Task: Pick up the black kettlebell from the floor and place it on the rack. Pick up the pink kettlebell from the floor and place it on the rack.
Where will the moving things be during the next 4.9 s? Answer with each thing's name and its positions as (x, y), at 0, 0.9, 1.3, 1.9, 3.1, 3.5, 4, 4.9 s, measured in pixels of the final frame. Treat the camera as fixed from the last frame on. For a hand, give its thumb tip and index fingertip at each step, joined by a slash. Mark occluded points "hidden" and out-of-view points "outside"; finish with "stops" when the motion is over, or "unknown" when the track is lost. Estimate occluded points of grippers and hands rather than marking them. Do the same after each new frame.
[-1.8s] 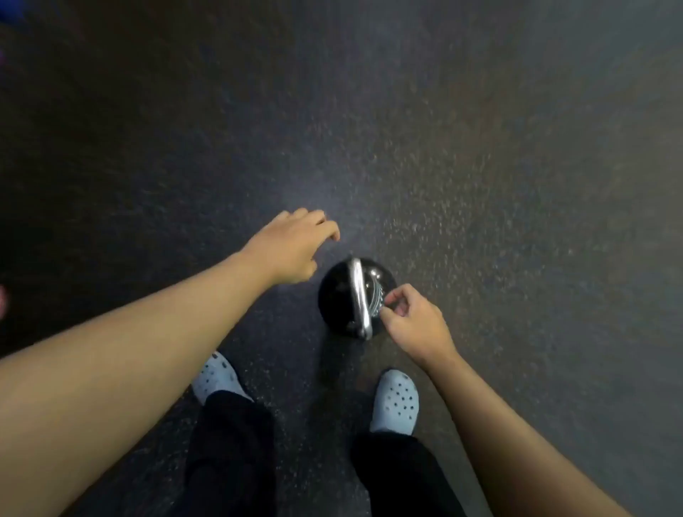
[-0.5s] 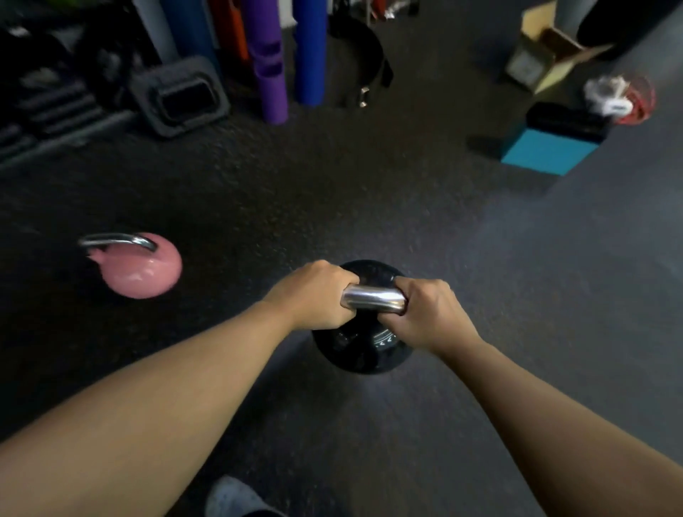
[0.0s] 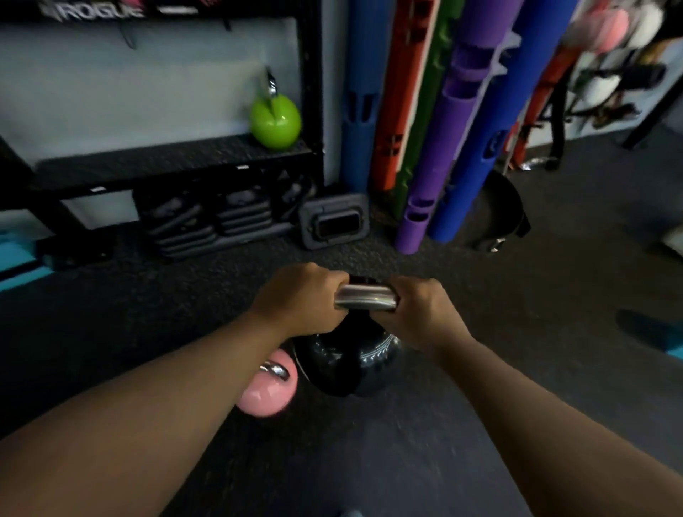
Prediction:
black kettlebell: (349, 341) (207, 156) (209, 133) (196, 126) stops
left hand: (343, 307)/(337, 296) (186, 119)/(185, 118) (184, 102)/(184, 97) (175, 99)/(177, 92) (171, 114)/(174, 105) (179, 180)/(184, 176) (210, 327)/(219, 317) (238, 356)/(234, 354)
right hand: (375, 310)/(380, 302) (209, 127)/(202, 106) (206, 105)/(200, 92) (197, 98)/(194, 92) (198, 103)/(200, 100) (213, 171)/(215, 170) (245, 311)/(246, 311) (260, 350)/(261, 348)

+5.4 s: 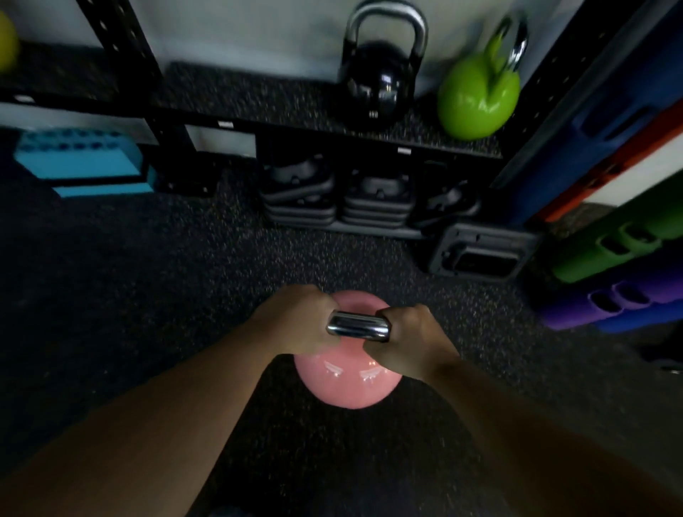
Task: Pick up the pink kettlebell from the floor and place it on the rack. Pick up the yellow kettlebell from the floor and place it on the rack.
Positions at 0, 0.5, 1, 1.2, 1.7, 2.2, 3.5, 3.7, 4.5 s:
pink kettlebell: (349, 351) (282, 185) (249, 88) (235, 66) (227, 63) (233, 65) hidden hidden hidden
left hand: (335, 335)/(323, 336) (253, 132)/(243, 136) (219, 35)/(221, 28) (208, 11)/(205, 3) outside outside outside outside outside
right hand: (376, 340)/(382, 344) (291, 138)/(300, 129) (244, 35)/(249, 33) (230, 13)/(236, 9) (229, 4)/outside (241, 3)/outside outside outside outside

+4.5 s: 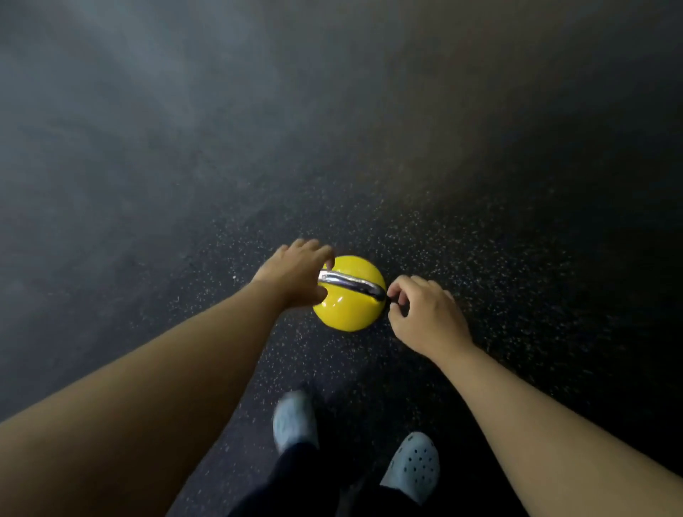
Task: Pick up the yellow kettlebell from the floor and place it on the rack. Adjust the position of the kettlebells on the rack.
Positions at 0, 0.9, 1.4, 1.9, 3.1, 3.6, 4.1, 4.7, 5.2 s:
yellow kettlebell: (349, 293) (364, 300) (570, 433) outside hidden hidden hidden hidden hidden
left hand: (328, 289)/(333, 266) (354, 292)/(350, 293) (615, 447)/(603, 435) outside unknown
right hand: (389, 305)/(390, 297) (378, 308)/(390, 310) (638, 489)/outside unknown

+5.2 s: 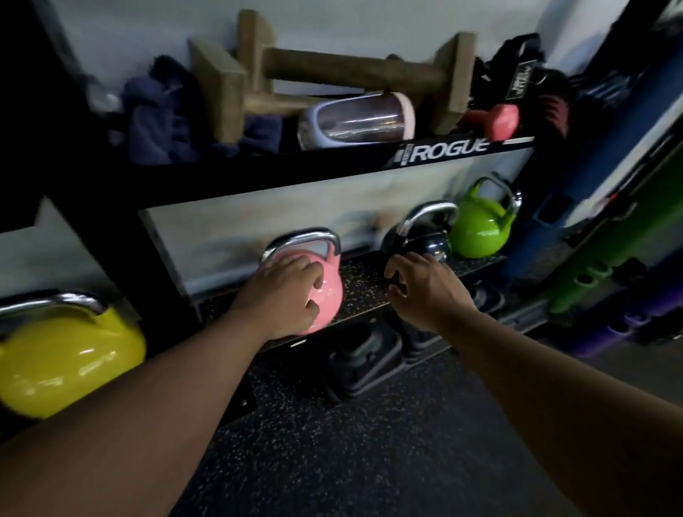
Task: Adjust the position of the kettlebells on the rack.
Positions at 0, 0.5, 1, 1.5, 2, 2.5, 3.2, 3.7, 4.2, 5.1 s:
left hand: (317, 304)/(321, 287) (392, 249)/(389, 239) (438, 208)/(426, 203) (437, 201)/(413, 193) (428, 193)/(400, 190) (427, 191)/(411, 187) (431, 192)/(416, 191) (431, 193)/(416, 191) (412, 226)/(401, 220) (299, 237)/(263, 239)
right hand: (398, 287)/(392, 275) (455, 235)/(451, 229) (443, 208)/(444, 202) (445, 206)/(441, 204) (453, 209)/(443, 209) (451, 203)/(438, 197) (444, 208)/(433, 202) (446, 207)/(434, 201) (455, 193)/(445, 192) (305, 239)/(308, 232)

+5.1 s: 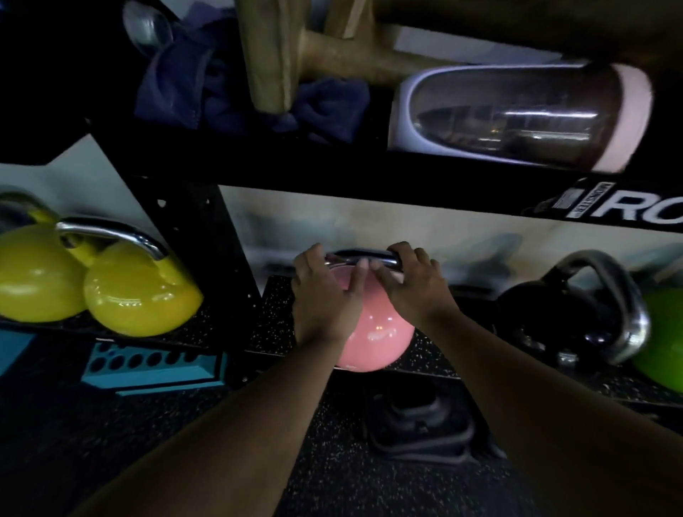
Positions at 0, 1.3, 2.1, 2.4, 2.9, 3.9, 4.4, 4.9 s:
pink kettlebell: (363, 316) (365, 311) (359, 309) (359, 309) (360, 308) (359, 302) stops
yellow kettlebell: (141, 287) (141, 287) (141, 287) (141, 287) (141, 287) (141, 287) (152, 286) (170, 291)
left hand: (364, 261)/(324, 244) (364, 224)/(363, 215) (358, 224)/(362, 214) (358, 226)/(362, 215) (359, 225)/(362, 213) (42, 303)/(45, 293) (27, 232)/(16, 215) (69, 218)/(50, 207)
right hand: (374, 265)/(387, 255) (385, 262)/(380, 247) (380, 259)/(375, 246) (384, 264)/(378, 246) (385, 262)/(375, 245) (121, 295)/(135, 282) (66, 227)/(99, 213) (84, 221)/(125, 220)

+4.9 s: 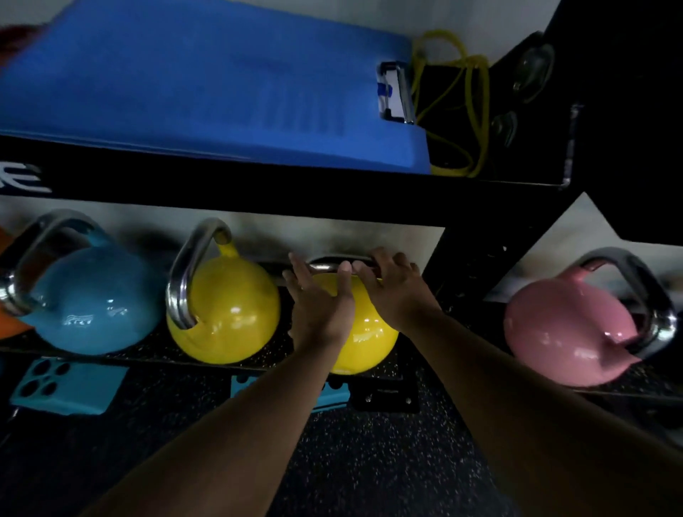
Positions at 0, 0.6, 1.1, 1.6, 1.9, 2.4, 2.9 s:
yellow kettlebell: (352, 321) (348, 320) (340, 318) stops
left hand: (346, 261)/(296, 245) (332, 245)/(317, 228) (336, 239)/(327, 222) (332, 230)/(334, 215) (333, 230)/(339, 215) (332, 230)/(341, 220) (335, 232)/(341, 223)
right hand: (355, 263)/(367, 256) (370, 272)/(364, 266) (366, 276)/(360, 259) (354, 276)/(355, 256) stops

